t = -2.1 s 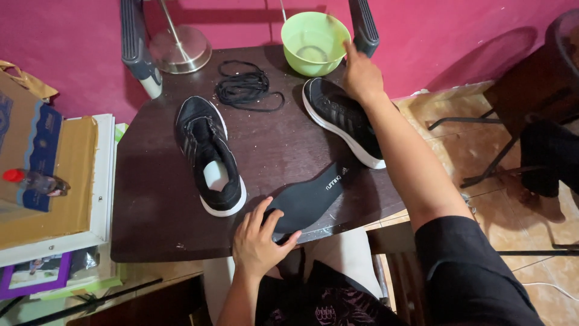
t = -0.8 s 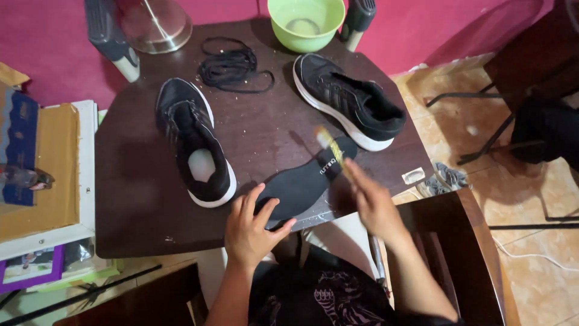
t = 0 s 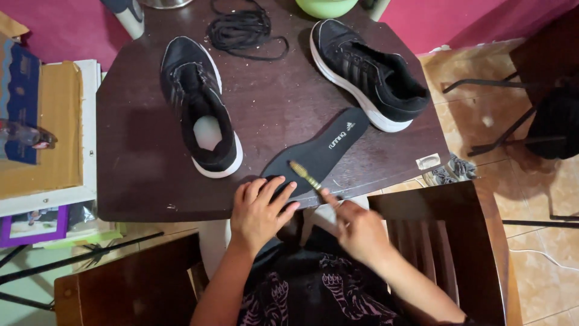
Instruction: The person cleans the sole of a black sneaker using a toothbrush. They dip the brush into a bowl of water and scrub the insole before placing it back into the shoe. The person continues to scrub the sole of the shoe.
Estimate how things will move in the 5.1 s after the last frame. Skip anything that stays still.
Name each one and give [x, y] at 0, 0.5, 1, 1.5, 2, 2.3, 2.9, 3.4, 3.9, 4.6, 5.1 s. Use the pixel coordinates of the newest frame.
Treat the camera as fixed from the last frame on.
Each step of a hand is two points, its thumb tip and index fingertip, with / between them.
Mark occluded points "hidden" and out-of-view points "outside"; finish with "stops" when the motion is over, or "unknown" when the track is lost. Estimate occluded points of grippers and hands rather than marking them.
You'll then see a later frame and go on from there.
yellow toothbrush: [319, 189] [314, 187] [294, 193] [286, 203] [304, 210] [337, 194] [353, 157] [361, 145] [365, 156] [357, 148] [352, 159]
black insole: [316, 156] [313, 156] [314, 154] [313, 153] [313, 152] [314, 152] [311, 156] [303, 164] stops
left hand: [298, 204]/[295, 184] [293, 203]/[286, 191] [284, 204]/[284, 196] [278, 213]/[280, 202] [279, 213]/[280, 201] [281, 215]/[282, 199] [295, 193]/[278, 185] [279, 202]/[265, 189] stops
right hand: [335, 220]/[323, 201] [320, 225]/[320, 215] [312, 226]/[295, 202] [316, 237]/[293, 207] [331, 240]/[311, 217] [354, 227]/[350, 224] [369, 186]/[356, 173] [372, 177]/[366, 174] [375, 187]/[369, 180] [367, 179]/[364, 176] [363, 192]/[360, 185]

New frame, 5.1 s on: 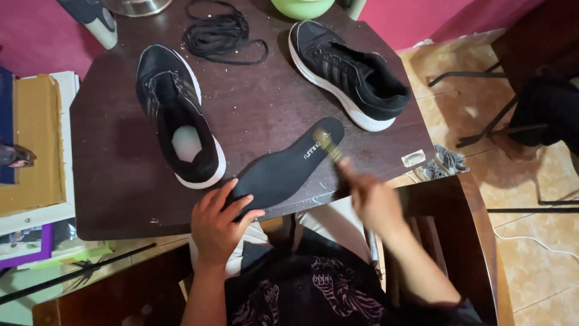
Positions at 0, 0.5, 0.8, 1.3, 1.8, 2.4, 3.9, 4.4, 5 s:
yellow toothbrush: [337, 158] [348, 164] [349, 150] [317, 164] [299, 200] [282, 186] [327, 173] [362, 155] [336, 180]
black insole: [284, 168] [285, 168] [282, 168] [284, 168] [286, 167] [286, 164] [287, 167] [286, 169] [278, 150]
left hand: [262, 210]/[248, 199] [262, 208]/[248, 197] [262, 210]/[247, 197] [262, 209]/[248, 196] [265, 208]/[243, 196] [265, 209]/[229, 175] [264, 207]/[244, 183] [265, 205]/[253, 193] [265, 197]/[231, 172]
right hand: [350, 191]/[347, 185] [365, 196]/[359, 187] [361, 180]/[353, 172] [334, 197]/[321, 178] [328, 229]/[306, 200] [305, 214]/[285, 189] [352, 199]/[332, 180] [381, 187]/[369, 162] [348, 210]/[341, 185]

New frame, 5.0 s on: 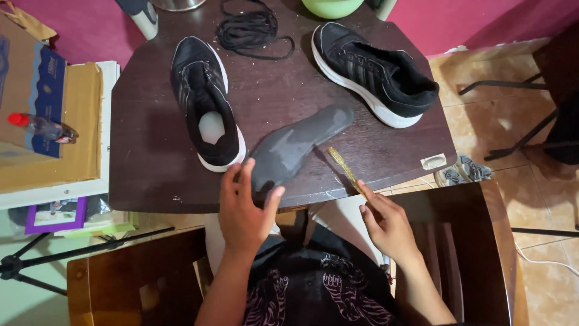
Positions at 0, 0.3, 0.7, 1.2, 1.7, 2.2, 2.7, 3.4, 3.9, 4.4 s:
yellow toothbrush: [350, 176] [354, 167] [374, 155] [341, 118] [331, 106] stops
black insole: [296, 143] [293, 146] [302, 160] [214, 254] [240, 228] [357, 160] [369, 154] [376, 141] [342, 157] [359, 152]
black sneaker with white sole: [206, 103] [206, 103] [206, 103] [206, 103] [206, 103] [205, 108] [237, 146] [200, 157] [235, 144] [234, 153]
left hand: [280, 186]/[250, 160] [280, 189]/[253, 162] [281, 200]/[255, 164] [149, 247]/[118, 215] [212, 240]/[191, 185] [203, 133]/[195, 97] [207, 96]/[214, 90] [282, 224]/[276, 110] [288, 162]/[287, 150] [277, 177]/[264, 120]
right hand: [360, 208]/[356, 182] [364, 201]/[360, 175] [374, 193]/[378, 165] [365, 145]/[349, 118] [283, 290]/[263, 210] [369, 195]/[372, 164] [380, 184]/[387, 151] [383, 166]/[360, 130] [339, 184]/[327, 141] [347, 163]/[346, 154]

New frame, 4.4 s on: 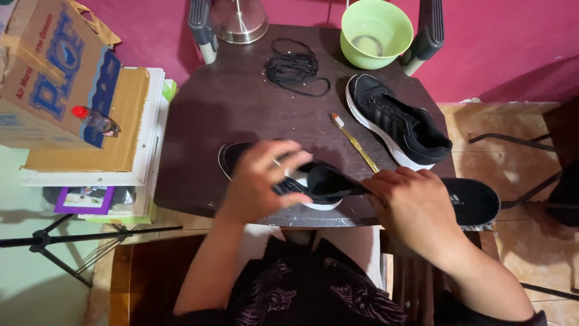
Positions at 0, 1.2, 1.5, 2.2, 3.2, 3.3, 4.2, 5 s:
black insole: [380, 192] [321, 176] [309, 172] [302, 173] [298, 166] [298, 165] [306, 171] [299, 177]
left hand: [312, 202]/[310, 156] [267, 193]/[247, 139] [265, 195]/[248, 141] [268, 194]/[248, 143] [267, 195]/[249, 143] [267, 195]/[248, 143] [270, 195]/[251, 147] [265, 196]/[257, 150]
right hand: [369, 200]/[369, 192] [284, 178]/[275, 165] [344, 170]/[343, 162] [329, 183]/[335, 187] [306, 168]/[317, 175] [317, 174]/[319, 181] [317, 211]/[310, 188] [258, 207]/[269, 194]

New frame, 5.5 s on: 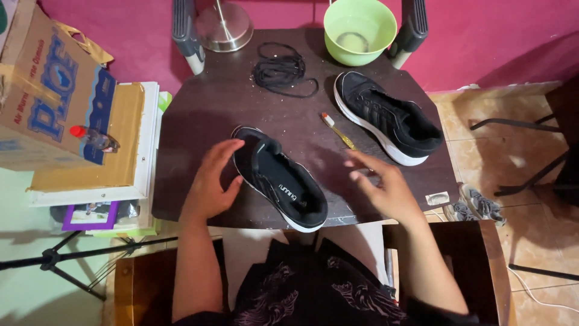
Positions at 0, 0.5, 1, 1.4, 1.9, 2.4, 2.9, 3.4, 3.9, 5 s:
yellow toothbrush: [346, 139] [346, 139] [346, 139] [346, 139] [350, 143] [348, 142] [323, 169] [346, 130] [337, 139] [345, 135]
black sneaker with white sole: [278, 178] [283, 177] [283, 178] [282, 181] [261, 176] [262, 160] [263, 161] [264, 160] [271, 176] [263, 176]
left hand: [240, 178]/[242, 143] [269, 178]/[287, 160] [274, 175]/[290, 166] [304, 237]/[277, 199] [250, 206]/[235, 196] [236, 180]/[236, 179] [248, 186]/[247, 182] [247, 184]/[249, 180] [231, 188]/[230, 197] [222, 180]/[220, 192]
right hand: [353, 177]/[347, 153] [303, 234]/[310, 179] [297, 231]/[304, 191] [317, 206]/[321, 182] [358, 171]/[366, 157] [357, 158]/[357, 151] [340, 178]/[329, 171] [354, 150]/[351, 135] [350, 160]/[345, 137] [356, 159]/[351, 140]

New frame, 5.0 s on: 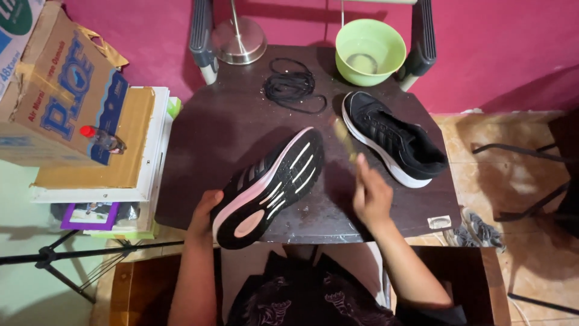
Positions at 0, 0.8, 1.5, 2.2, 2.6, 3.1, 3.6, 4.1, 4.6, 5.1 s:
yellow toothbrush: [352, 153] [354, 158] [345, 159] [344, 168] [346, 175] [342, 179] [339, 174] [342, 170] stops
black sneaker with white sole: [268, 188] [267, 190] [266, 190] [259, 193] [256, 191] [253, 190] stops
left hand: [228, 190]/[225, 201] [223, 193]/[218, 210] [224, 197]/[220, 210] [207, 191]/[220, 200] [208, 192]/[222, 200] [208, 191]/[223, 199] [209, 193]/[225, 199] [212, 191]/[229, 197] stops
right hand: [362, 178]/[358, 159] [358, 186]/[359, 163] [352, 190]/[348, 166] [352, 192]/[347, 174] [353, 197]/[350, 182] [350, 196]/[346, 183] [349, 194]/[345, 180] [351, 193]/[344, 175] [352, 188]/[343, 172] [354, 186]/[347, 172]

